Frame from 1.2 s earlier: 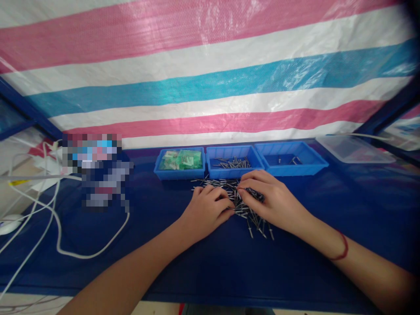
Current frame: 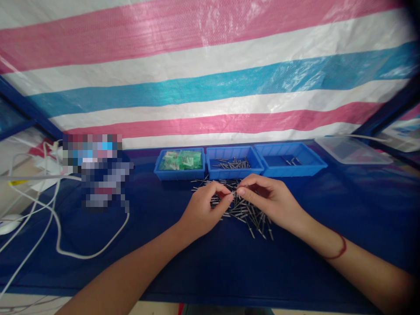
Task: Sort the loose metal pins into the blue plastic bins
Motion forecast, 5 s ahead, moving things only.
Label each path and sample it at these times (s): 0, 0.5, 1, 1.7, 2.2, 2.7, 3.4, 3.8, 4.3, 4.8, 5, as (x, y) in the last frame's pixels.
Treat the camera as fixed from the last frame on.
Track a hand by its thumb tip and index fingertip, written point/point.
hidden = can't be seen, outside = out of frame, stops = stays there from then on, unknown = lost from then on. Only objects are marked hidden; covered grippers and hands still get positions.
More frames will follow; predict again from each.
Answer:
silver metal pin: hidden hidden hidden hidden (233, 202) (232, 192) (232, 194) (242, 173) hidden hidden hidden
left hand: (231, 197)/(229, 197) (235, 200)/(234, 199) (232, 199)/(232, 190) (236, 220)/(235, 216) (232, 203)/(230, 204) (230, 197)/(231, 195) (229, 195)/(231, 196) (236, 206)/(235, 188) (236, 217)/(237, 213) (229, 201)/(229, 202) (225, 197)/(226, 200)
right hand: (239, 192)/(238, 193) (237, 195)/(237, 196) (246, 189)/(243, 192) (268, 161)/(267, 159) (236, 208)/(236, 209) (239, 192)/(235, 191) (235, 198)/(232, 199) (252, 172)/(252, 178) (266, 160)/(265, 158) (236, 203)/(233, 202) (236, 200)/(235, 201)

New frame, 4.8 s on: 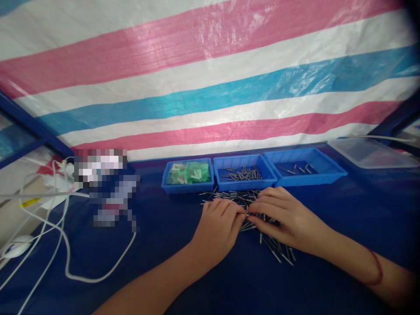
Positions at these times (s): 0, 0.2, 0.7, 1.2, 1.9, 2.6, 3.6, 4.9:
silver metal pin: hidden hidden hidden hidden hidden (245, 219) (246, 213) (292, 158)
left hand: (243, 217)/(243, 218) (239, 213)/(240, 217) (249, 221)/(251, 218) (246, 218)/(241, 208) (252, 240)/(252, 227) (244, 221)/(243, 222) (244, 211)/(243, 211) (248, 229)/(246, 218)
right hand: (252, 221)/(248, 219) (252, 217)/(250, 218) (254, 216)/(253, 219) (257, 213)/(252, 214) (283, 171)/(283, 169) (251, 227)/(250, 229) (249, 218)/(246, 224) (301, 159)/(298, 160)

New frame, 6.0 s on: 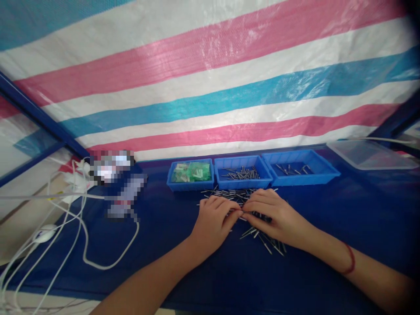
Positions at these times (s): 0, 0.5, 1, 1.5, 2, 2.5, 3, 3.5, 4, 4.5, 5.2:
silver metal pin: (241, 213) (245, 207) (239, 209) (282, 165) hidden hidden hidden hidden hidden hidden hidden
left hand: (240, 212)/(240, 212) (244, 213)/(243, 210) (244, 212)/(238, 207) (232, 204)/(236, 203) (242, 219)/(244, 216) (242, 208)/(244, 205) (239, 204)/(239, 202) (239, 205)/(240, 203) (246, 227)/(245, 216) (242, 222)/(241, 216) (242, 209)/(243, 209)
right hand: (246, 215)/(244, 215) (251, 207)/(249, 210) (251, 211)/(249, 214) (292, 161)/(293, 164) (255, 197)/(252, 202) (247, 208)/(244, 214) (245, 209)/(243, 212) (252, 203)/(250, 203) (291, 162)/(294, 159) (259, 192)/(256, 189) (247, 211)/(242, 212)

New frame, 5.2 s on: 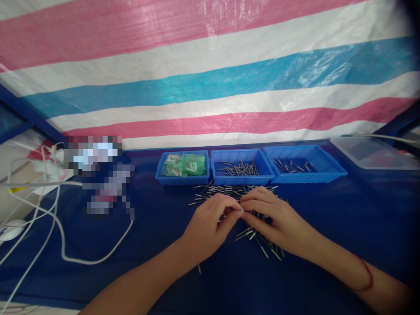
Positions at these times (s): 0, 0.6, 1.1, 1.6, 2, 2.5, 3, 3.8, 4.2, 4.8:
silver metal pin: (199, 269) (199, 269) (199, 269) (195, 240) (192, 222) (204, 224) (234, 215) (241, 217) (245, 217) (292, 153)
left hand: (239, 213)/(240, 213) (249, 221)/(250, 218) (243, 218)/(236, 208) (191, 225)/(192, 218) (187, 224)/(194, 225) (197, 227)/(207, 229) (227, 217)/(232, 219) (248, 224)/(243, 223) (248, 225)/(246, 224) (244, 239)/(243, 210)
right hand: (245, 215)/(238, 216) (249, 214)/(248, 215) (254, 208)/(250, 211) (299, 158)/(299, 161) (283, 170)/(279, 170) (266, 185)/(263, 186) (244, 217)/(240, 211) (247, 221)/(247, 224) (250, 221)/(245, 221) (297, 162)/(297, 164)

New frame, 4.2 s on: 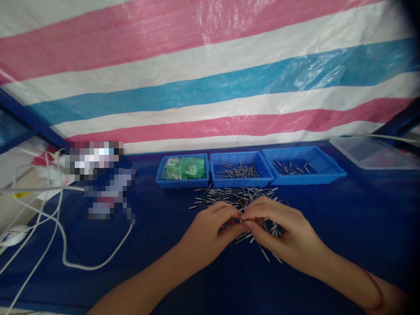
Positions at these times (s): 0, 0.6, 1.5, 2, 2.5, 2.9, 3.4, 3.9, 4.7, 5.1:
silver metal pin: (244, 220) (289, 155) hidden hidden hidden hidden hidden hidden hidden hidden
silver metal pin: hidden hidden hidden (239, 219) (240, 209) (239, 213) (274, 165) hidden hidden hidden
silver metal pin: hidden hidden hidden hidden hidden hidden hidden (250, 237) (238, 211) (245, 201)
left hand: (248, 228)/(246, 227) (245, 242)/(243, 213) (240, 226)/(237, 222) (239, 224)/(238, 222) (239, 216)/(239, 214) (243, 220)/(241, 215) (248, 238)/(247, 217) (246, 233)/(242, 233) (233, 210)/(234, 208) (239, 216)/(237, 209)
right hand: (250, 224)/(244, 223) (295, 164)/(295, 166) (242, 229)/(243, 229) (244, 220)/(245, 226) (243, 214)/(240, 211) (246, 215)/(245, 216) (284, 172)/(283, 174) (285, 171)/(282, 170) (243, 215)/(239, 223) (255, 200)/(252, 202)

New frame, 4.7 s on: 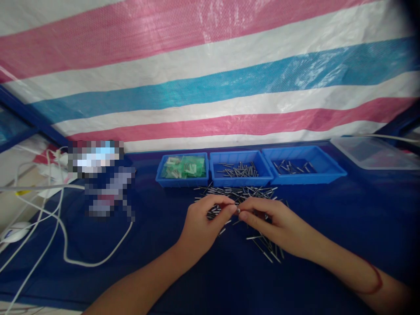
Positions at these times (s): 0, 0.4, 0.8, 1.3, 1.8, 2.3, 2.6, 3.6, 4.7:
silver metal pin: (238, 209) (245, 200) hidden hidden hidden hidden hidden hidden hidden
silver metal pin: hidden hidden hidden (256, 237) (243, 210) (243, 211) (272, 167) hidden hidden
silver metal pin: hidden hidden hidden (253, 255) (253, 255) (253, 255) (253, 255) (258, 255) (242, 204)
left hand: (233, 208)/(234, 207) (238, 215)/(237, 207) (256, 252)/(265, 237) (253, 237)/(250, 235) (239, 213)/(239, 213) (246, 219)/(241, 216) (251, 231)/(245, 215) (255, 251)/(250, 245) (234, 209)/(233, 207)
right hand: (242, 214)/(238, 222) (254, 199)/(251, 201) (308, 156)/(307, 158) (279, 177)/(276, 176) (248, 214)/(243, 214) (250, 212)/(246, 214) (288, 174)/(285, 174) (263, 194)/(262, 197) (248, 208)/(245, 210)

